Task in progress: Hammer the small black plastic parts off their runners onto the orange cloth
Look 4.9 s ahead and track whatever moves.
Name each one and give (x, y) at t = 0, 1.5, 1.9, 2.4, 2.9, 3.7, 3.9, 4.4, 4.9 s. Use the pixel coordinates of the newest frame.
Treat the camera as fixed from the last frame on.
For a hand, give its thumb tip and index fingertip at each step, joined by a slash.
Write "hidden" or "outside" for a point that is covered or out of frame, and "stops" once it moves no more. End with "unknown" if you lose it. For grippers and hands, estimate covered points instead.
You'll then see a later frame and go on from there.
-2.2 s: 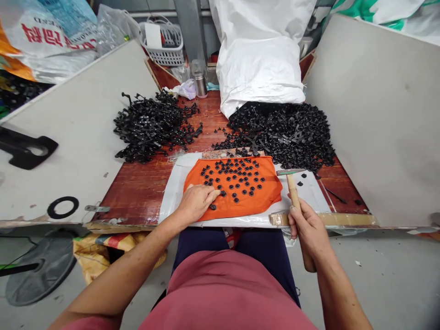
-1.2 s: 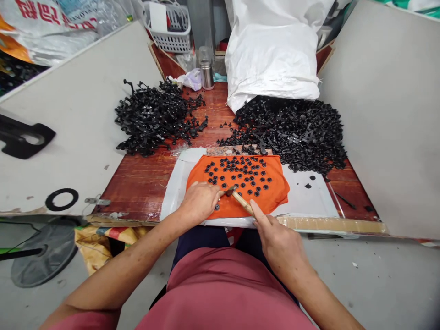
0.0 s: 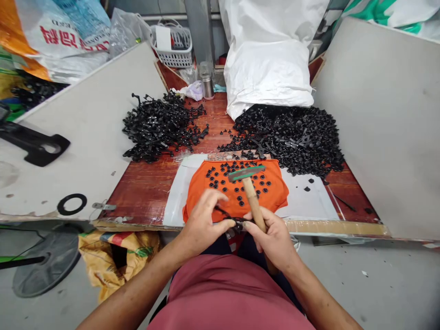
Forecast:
wooden-handled hammer with green head: (256, 211) (280, 223) (280, 223) (253, 200) (252, 196) (246, 202) (246, 201) (246, 203) (252, 204)
black branched plastic runner: (230, 218) (216, 197) (216, 198) (220, 200) (217, 200) (209, 199) (211, 200) (212, 194) (209, 187)
left hand: (228, 218)/(225, 205) (218, 188)/(214, 201) (219, 188)/(214, 200) (223, 193)/(219, 198) (221, 193)/(217, 201) (194, 190)/(198, 188) (205, 208)/(202, 193) (214, 199)/(209, 184) (204, 197)/(206, 202)
right hand: (243, 220)/(246, 219) (280, 233)/(277, 220) (280, 233)/(277, 220) (261, 212)/(252, 191) (260, 211)/(251, 189) (255, 213)/(247, 194) (256, 214)/(247, 195) (256, 216)/(247, 196) (262, 218)/(253, 197)

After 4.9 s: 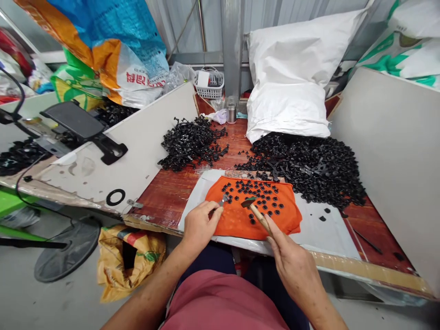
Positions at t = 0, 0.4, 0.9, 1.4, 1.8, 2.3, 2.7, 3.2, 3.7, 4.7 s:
wooden-handled hammer with green head: (263, 223) (253, 233) (299, 263) (269, 271) (249, 249) (254, 239) (267, 235) (268, 233) (279, 240) (331, 277)
black branched plastic runner: (224, 200) (227, 218) (230, 244) (234, 274) (222, 250) (226, 241) (237, 237) (243, 240) (261, 268) (241, 264)
left hand: (219, 209)/(220, 214) (225, 235)/(220, 226) (244, 263)/(256, 256) (231, 275)/(237, 274) (222, 249)/(224, 241) (220, 229)/(231, 229) (226, 253)/(238, 246) (243, 236)/(242, 237) (259, 245)/(260, 225) (230, 269)/(243, 272)
right hand: (272, 239)/(264, 216) (261, 245)/(253, 223) (297, 276)/(293, 248) (258, 282)/(257, 267) (238, 260)/(240, 252) (243, 245)/(238, 246) (255, 239)/(253, 248) (259, 240)/(253, 251) (263, 251)/(264, 256) (308, 279)/(306, 276)

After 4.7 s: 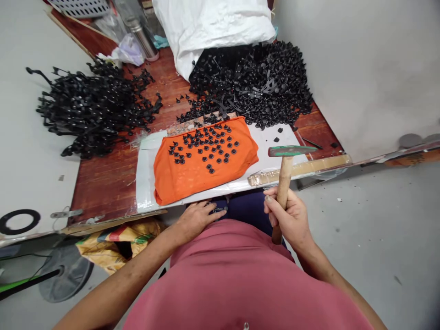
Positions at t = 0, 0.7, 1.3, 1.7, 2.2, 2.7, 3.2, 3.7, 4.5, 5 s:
wooden-handled hammer with green head: (283, 186) (236, 183) (239, 175) (237, 172) (247, 172) (248, 188) (248, 188) (249, 181) (245, 177) (241, 180)
black branched plastic runner: (219, 208) (193, 191) (212, 191) (215, 207) (190, 193) (206, 177) (210, 175) (210, 176) (211, 176) (207, 179)
left hand: (210, 216)/(223, 212) (192, 182)/(179, 173) (190, 196)/(197, 182) (210, 214)/(222, 186) (188, 178)/(196, 182) (200, 161)/(198, 171) (203, 161)/(202, 169) (201, 162)/(202, 164) (203, 162)/(203, 162) (198, 162)/(202, 161)
right hand: (266, 196)/(266, 194) (221, 196)/(222, 192) (222, 196)/(227, 190) (222, 192)/(222, 188) (237, 185)/(235, 179) (253, 199)/(246, 181) (254, 198)/(246, 180) (255, 194)/(247, 173) (250, 190)/(241, 169) (250, 190)/(241, 171)

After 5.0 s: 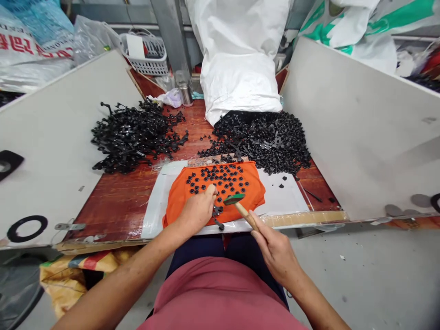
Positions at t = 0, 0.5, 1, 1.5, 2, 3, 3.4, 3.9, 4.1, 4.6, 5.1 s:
wooden-handled hammer with green head: (250, 219) (267, 206) (270, 206) (268, 204) (271, 207) (272, 208) (249, 204) (240, 207) (256, 203) stops
black branched plastic runner: hidden hidden hidden (206, 159) (204, 193) (217, 208) (217, 208) (217, 210) (214, 199) (210, 191) (209, 191)
left hand: (211, 195)/(214, 193) (157, 98)/(155, 89) (239, 145)/(238, 143) (219, 145)/(216, 153) (207, 189)/(200, 203) (217, 203)/(211, 216) (217, 201)/(210, 213) (218, 204)/(211, 214) (211, 197)/(211, 204) (206, 193)/(211, 194) (207, 193)/(212, 194)
right hand: (257, 231)/(250, 210) (269, 211)/(264, 199) (272, 207)/(262, 200) (270, 209)/(262, 203) (269, 210)/(263, 205) (269, 211)/(262, 205) (260, 218)/(251, 196) (250, 219)/(242, 199) (259, 215)/(255, 193) (261, 210)/(258, 193) (261, 210)/(257, 193)

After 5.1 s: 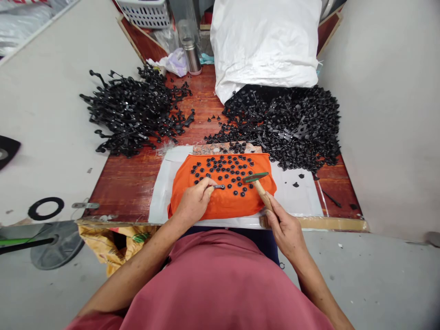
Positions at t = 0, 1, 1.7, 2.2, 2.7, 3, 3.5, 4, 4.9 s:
wooden-handled hammer with green head: (266, 201) (241, 200) (265, 202) (258, 205) (257, 204) (254, 202) (249, 203) (246, 201) (221, 187)
right hand: (268, 212)/(267, 193) (254, 214)/(247, 191) (266, 213)/(264, 192) (262, 215)/(258, 196) (260, 215)/(256, 195) (260, 215)/(255, 194) (254, 214)/(251, 192) (251, 211)/(246, 190) (227, 189)/(229, 191)

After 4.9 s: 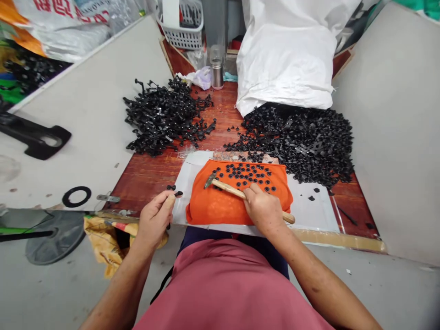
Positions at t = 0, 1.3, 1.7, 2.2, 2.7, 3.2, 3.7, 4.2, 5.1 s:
wooden-handled hammer with green head: (239, 193) (218, 201) (257, 213) (256, 222) (256, 223) (257, 222) (257, 222) (245, 212) (244, 211)
black branched plastic runner: hidden (170, 195) (203, 197) (213, 197) (214, 197) (214, 196) (214, 196) (213, 196) (209, 209)
right hand: (245, 195)/(245, 198) (227, 198)/(226, 199) (260, 224)/(255, 208) (261, 233)/(255, 217) (261, 233)/(254, 216) (262, 233)/(256, 216) (262, 233)/(254, 216) (257, 226)/(247, 204) (253, 222)/(244, 203)

